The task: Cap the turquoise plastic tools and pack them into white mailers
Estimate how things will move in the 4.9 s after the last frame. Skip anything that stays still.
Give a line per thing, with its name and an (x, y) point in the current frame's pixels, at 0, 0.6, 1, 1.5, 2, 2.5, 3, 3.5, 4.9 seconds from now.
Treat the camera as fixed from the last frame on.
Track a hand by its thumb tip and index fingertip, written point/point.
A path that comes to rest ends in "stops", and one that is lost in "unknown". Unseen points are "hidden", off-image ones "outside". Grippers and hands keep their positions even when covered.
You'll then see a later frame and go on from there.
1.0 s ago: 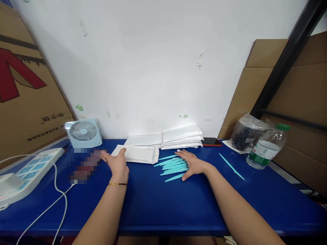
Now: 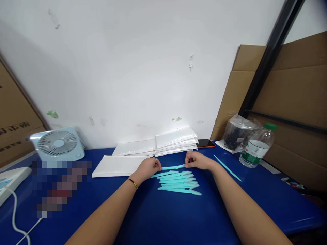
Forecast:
turquoise plastic tool: (171, 167) (171, 161) (171, 161) hidden hidden hidden hidden hidden hidden
left hand: (160, 169)/(160, 170) (167, 171)/(165, 171) (175, 164)/(173, 165) (176, 162)/(174, 161) (172, 170)/(171, 172) (174, 179)/(171, 175) (168, 168)/(165, 166) (173, 174)/(169, 175) (169, 163)/(167, 164)
right hand: (185, 167)/(186, 166) (177, 170)/(179, 170) (183, 164)/(184, 164) (187, 163)/(187, 162) (190, 170)/(190, 167) (192, 178)/(191, 173) (194, 166)/(195, 163) (189, 175)/(190, 172) (188, 161)/(189, 161)

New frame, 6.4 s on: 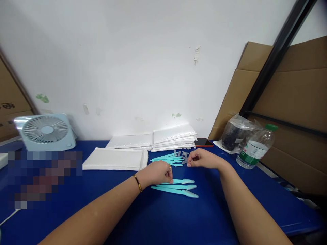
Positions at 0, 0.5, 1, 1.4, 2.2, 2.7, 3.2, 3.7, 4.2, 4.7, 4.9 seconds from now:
turquoise plastic tool: (176, 191) (176, 191) (176, 191) (176, 191) (176, 191) (176, 191) (176, 176) (170, 174) (170, 182) stops
turquoise plastic tool: (175, 186) (175, 186) (175, 186) (175, 186) (176, 188) (167, 160) hidden hidden hidden hidden hidden
turquoise plastic tool: (176, 181) (173, 178) (171, 163) hidden hidden hidden hidden hidden hidden hidden hidden
turquoise plastic tool: hidden hidden hidden hidden hidden hidden hidden hidden (173, 162) (164, 159) (164, 159)
left hand: (173, 182)/(171, 181) (169, 164)/(167, 160) (166, 165)/(164, 166) (174, 188)/(171, 183) (173, 190)/(171, 182) (166, 164)/(164, 161) (175, 180)/(171, 179) (174, 169)/(172, 156) (170, 163)/(171, 167) (161, 158)/(161, 162) (161, 157)/(160, 162)
right hand: (188, 167)/(188, 167) (187, 158)/(188, 157) (185, 168)/(187, 166) (187, 161)/(189, 161) (186, 158)/(185, 158) (185, 161)/(185, 160) (188, 175)/(187, 174) (187, 152)/(184, 152) (183, 158)/(178, 155) (184, 156)/(181, 157) (183, 158)/(181, 158)

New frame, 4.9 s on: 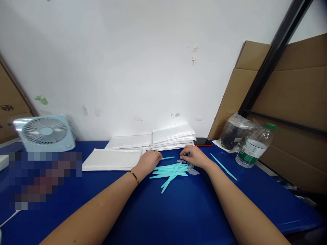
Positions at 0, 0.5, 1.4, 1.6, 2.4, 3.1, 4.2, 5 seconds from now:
turquoise plastic tool: hidden hidden hidden hidden hidden (169, 175) (169, 156) hidden
clear plastic cap: (181, 159) (180, 158) (175, 158) (175, 158) (175, 160) (175, 160) hidden hidden
left hand: (160, 157)/(160, 162) (160, 158)/(160, 162) (160, 157)/(160, 162) (160, 157)/(160, 162) (163, 155)/(165, 158) (172, 176)/(171, 174) (170, 155)/(169, 159) (165, 161)/(163, 163)
right hand: (182, 158)/(181, 158) (180, 159)/(179, 160) (178, 157)/(176, 159) (178, 157)/(176, 159) (181, 152)/(179, 153) (191, 158)/(190, 158) (177, 151)/(179, 150) (187, 158)/(189, 158)

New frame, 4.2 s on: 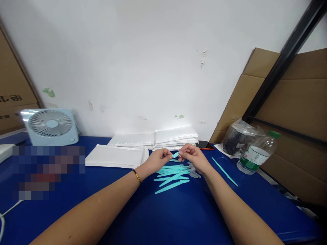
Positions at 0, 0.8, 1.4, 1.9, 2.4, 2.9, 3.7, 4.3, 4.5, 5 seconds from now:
turquoise plastic tool: hidden hidden hidden hidden hidden hidden (171, 165) (172, 157) stops
clear plastic cap: hidden hidden hidden hidden hidden hidden (194, 163) (190, 153) (188, 151) (182, 154)
left hand: (173, 156)/(172, 159) (167, 161)/(165, 163) (168, 159)/(166, 160) (166, 167)/(165, 167) (163, 158)/(164, 160) (164, 158)/(165, 160) (165, 166)/(165, 169) (166, 160)/(165, 162) (167, 159)/(165, 162) (168, 157)/(167, 161)
right hand: (181, 153)/(182, 152) (189, 160)/(191, 161) (182, 160)/(183, 160) (194, 168)/(193, 166) (191, 157)/(190, 158) (187, 158)/(186, 159) (193, 163)/(192, 162) (192, 150)/(192, 151) (191, 148)/(192, 151) (185, 150)/(186, 154)

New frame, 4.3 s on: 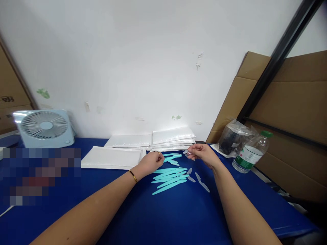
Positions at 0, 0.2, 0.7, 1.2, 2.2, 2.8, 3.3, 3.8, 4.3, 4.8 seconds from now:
clear plastic cap: (186, 153) (185, 151) (179, 154) hidden hidden hidden hidden hidden hidden hidden
clear plastic cap: (190, 171) (190, 171) (190, 171) (189, 171) (181, 164) hidden hidden hidden hidden hidden
clear plastic cap: (192, 179) (192, 179) (192, 179) (192, 179) (192, 179) (192, 177) (183, 165) (181, 162) hidden hidden
clear plastic cap: (198, 177) (198, 177) (198, 177) (198, 177) (198, 177) (198, 177) (198, 177) (198, 177) (190, 170) (186, 165)
left hand: (163, 161)/(162, 163) (164, 159)/(162, 162) (166, 157)/(164, 162) (166, 168)/(165, 165) (163, 164)/(159, 164) (170, 175)/(166, 174) (165, 166)/(164, 168) (167, 163)/(166, 162) (164, 166)/(164, 168) (164, 166)/(164, 168)
right hand: (189, 150)/(189, 151) (188, 148)/(189, 151) (182, 151)/(183, 154) (192, 173)/(192, 171) (183, 165)/(182, 164) (195, 180)/(194, 177) (185, 168)/(185, 166) (188, 167)/(186, 164) (194, 174)/(192, 171) (188, 167)/(187, 166)

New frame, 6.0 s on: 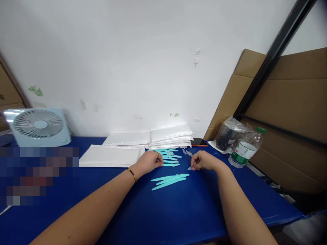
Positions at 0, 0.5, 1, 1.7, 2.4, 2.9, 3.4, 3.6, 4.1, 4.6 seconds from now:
turquoise plastic tool: hidden hidden hidden (166, 177) (166, 177) (166, 177) (169, 156) (167, 154) (167, 153) (166, 152)
clear plastic cap: (191, 168) (174, 163) hidden hidden hidden hidden hidden hidden hidden hidden
clear plastic cap: hidden hidden (191, 153) (182, 151) (178, 152) hidden hidden hidden hidden hidden
clear plastic cap: hidden hidden hidden hidden hidden (187, 152) (188, 148) (182, 148) (184, 148) (181, 148)
left hand: (162, 165)/(162, 166) (159, 163)/(160, 164) (171, 182)/(170, 179) (161, 155)/(161, 156) (162, 155)/(161, 155) (169, 171)/(167, 168) (167, 159)/(166, 160) (166, 156)/(165, 157) (165, 155)/(164, 156) (162, 152)/(161, 156)
right hand: (193, 171)/(192, 169) (176, 163)/(176, 164) (191, 154)/(191, 154) (185, 152)/(185, 149) (181, 155)/(182, 153) (188, 151)/(188, 151) (189, 145)/(188, 146) (185, 146)/(186, 146) (186, 147)/(187, 146) (184, 151)/(183, 153)

